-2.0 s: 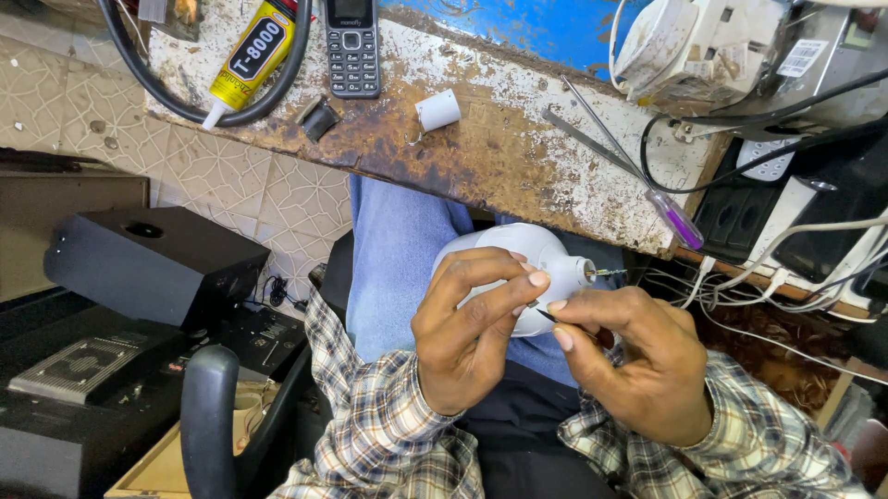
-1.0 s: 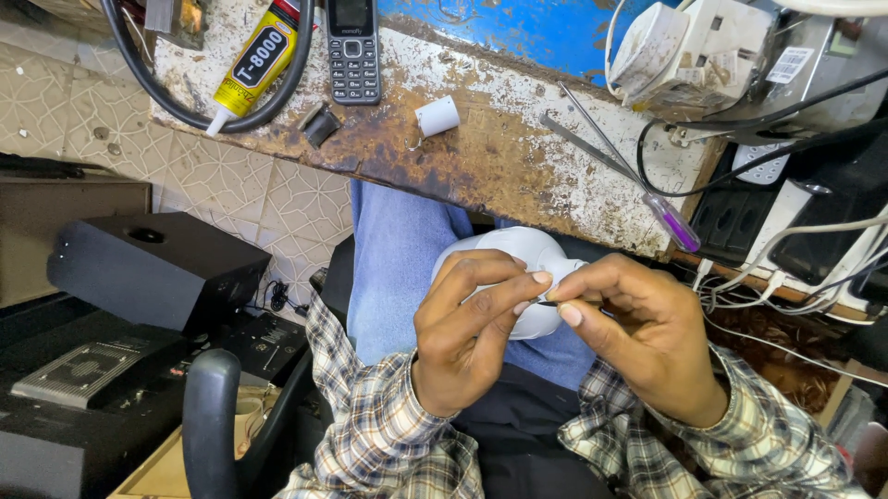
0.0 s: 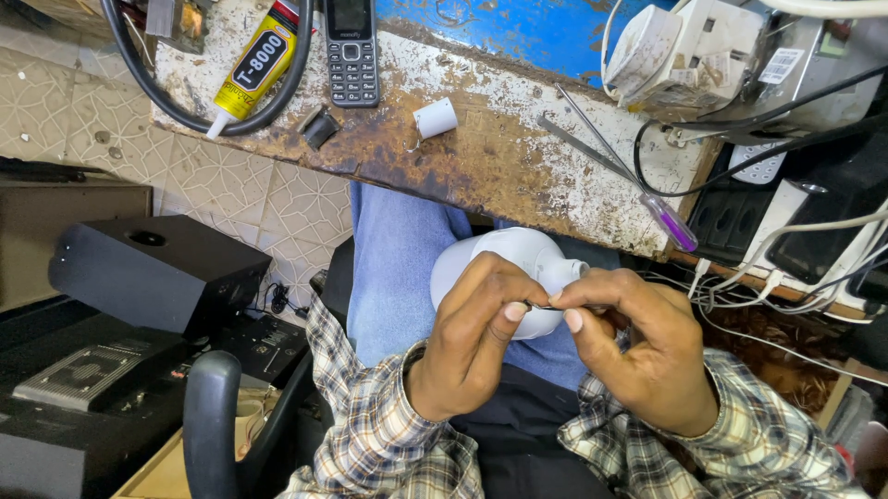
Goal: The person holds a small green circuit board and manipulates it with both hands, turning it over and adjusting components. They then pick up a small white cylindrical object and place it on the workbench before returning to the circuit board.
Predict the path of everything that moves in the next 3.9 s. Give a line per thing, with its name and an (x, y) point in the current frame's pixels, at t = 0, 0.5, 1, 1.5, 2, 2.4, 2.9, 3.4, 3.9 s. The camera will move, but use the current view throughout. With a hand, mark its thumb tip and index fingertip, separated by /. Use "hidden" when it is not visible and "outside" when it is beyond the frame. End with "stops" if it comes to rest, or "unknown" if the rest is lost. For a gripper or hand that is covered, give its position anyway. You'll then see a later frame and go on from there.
left hand: (511, 309)/(544, 299) (513, 307)/(544, 290) (513, 303)/(545, 285) (512, 301)/(546, 284) (518, 306)/(548, 290) (518, 306)/(549, 293) (517, 308)/(553, 294) (530, 306)/(547, 290) (528, 319)/(542, 308)
right hand: (570, 314)/(560, 304) (576, 311)/(565, 302) (568, 311)/(567, 296) (574, 295)/(559, 285) (577, 293)/(557, 286) (577, 289)/(560, 291) (579, 292)/(560, 292) (576, 289)/(557, 281) (569, 307)/(553, 298)

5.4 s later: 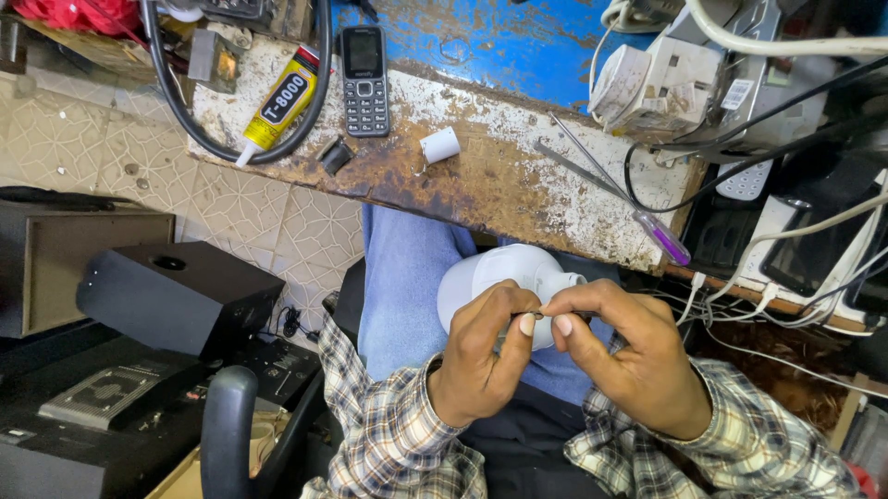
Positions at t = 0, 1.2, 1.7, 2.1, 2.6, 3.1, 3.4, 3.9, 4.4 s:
small black component: (534, 316) hidden hidden hidden hidden hidden hidden (696, 409) (702, 403)
small metal blade: hidden (735, 358) (729, 471) (697, 456) (685, 450) (705, 429) (713, 406) (710, 386) (717, 380)
left hand: (527, 320)/(538, 318) outside outside/(676, 474) (654, 483)/(678, 455) (658, 492)/(678, 459) (696, 463)/(720, 441) (708, 453)/(732, 423) (716, 434)/(733, 399) (717, 422)/(729, 389)
right hand: (564, 322)/(548, 311) (809, 395)/(811, 355) outside/(775, 486) (721, 484)/(735, 465) (707, 479)/(721, 461) (748, 464)/(740, 427) (756, 433)/(747, 405) (741, 413)/(743, 382) (743, 413)/(741, 372)

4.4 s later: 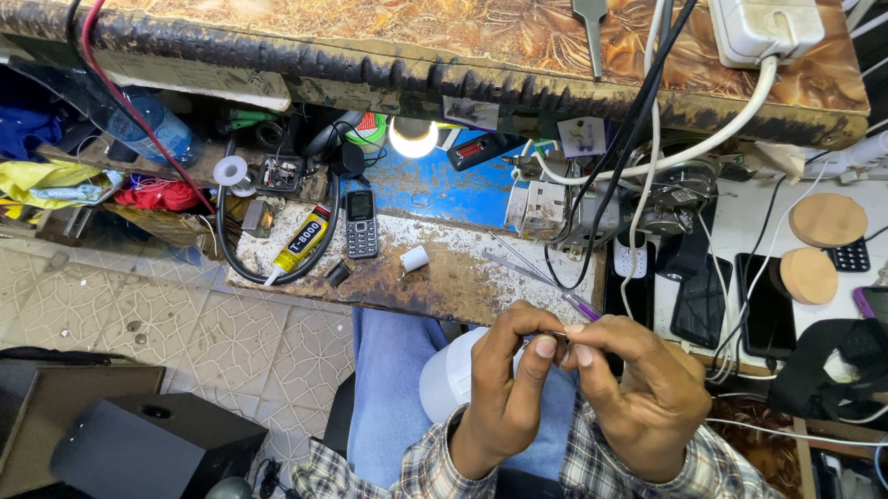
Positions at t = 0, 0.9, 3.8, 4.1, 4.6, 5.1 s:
small metal blade: (562, 335) (558, 335) hidden (556, 101) hidden hidden
left hand: (548, 338)/(564, 335) (544, 339)/(561, 338) (449, 244)/(459, 245) stops

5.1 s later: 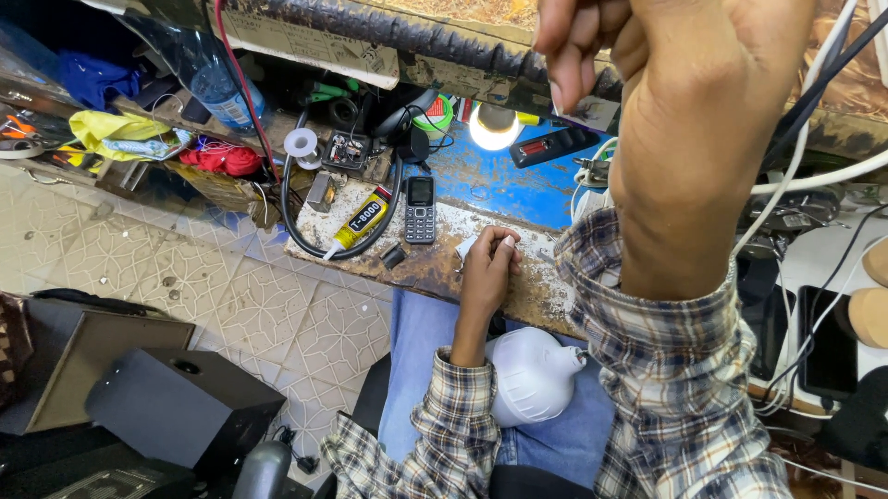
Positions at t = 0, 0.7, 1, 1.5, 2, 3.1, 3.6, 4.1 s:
small metal blade: hidden hidden (636, 151) (555, 264) (558, 270) stops
right hand: outside/(586, 7) (619, 49)/outside (616, 194)/(611, 101) (573, 268)/(556, 262) (574, 281)/(559, 272) stops

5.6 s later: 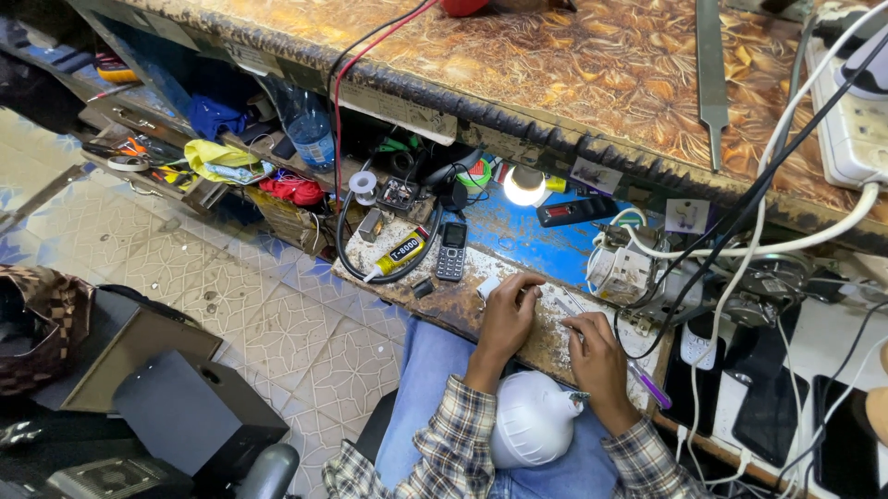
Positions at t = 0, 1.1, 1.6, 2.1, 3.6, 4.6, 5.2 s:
left hand: (536, 288)/(548, 281) (546, 301)/(551, 302) (545, 299)/(551, 301) (545, 300)/(551, 301) (544, 301)/(551, 297) (560, 302)/(569, 299) (591, 404)/(597, 393)

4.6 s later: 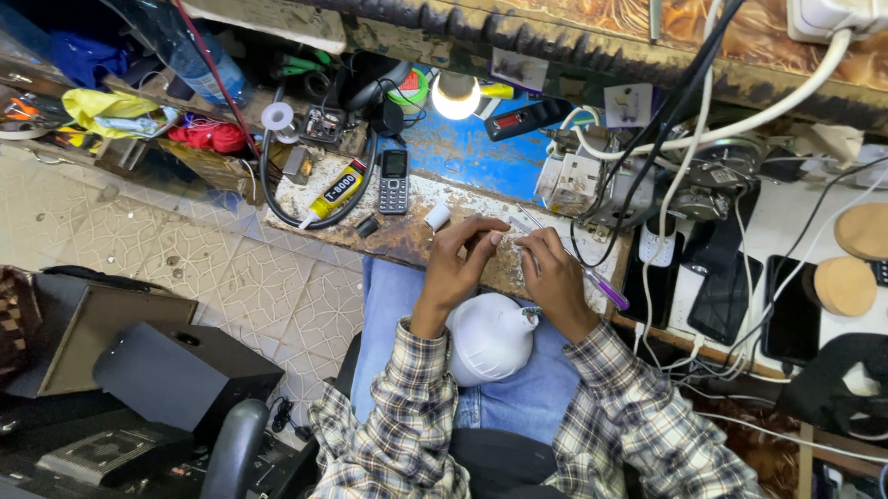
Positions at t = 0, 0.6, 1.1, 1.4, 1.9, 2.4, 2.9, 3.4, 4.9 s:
small green circuit board: (533, 312) (531, 322) (478, 283) (484, 281) (493, 284) (494, 285) (503, 288) (504, 288) (515, 286)
left hand: (500, 233)/(510, 228) (541, 333)/(547, 321) (485, 296)/(491, 285) (483, 291)/(484, 275) (491, 293)/(489, 272) (494, 294)/(487, 269) (503, 295)/(493, 283) stops

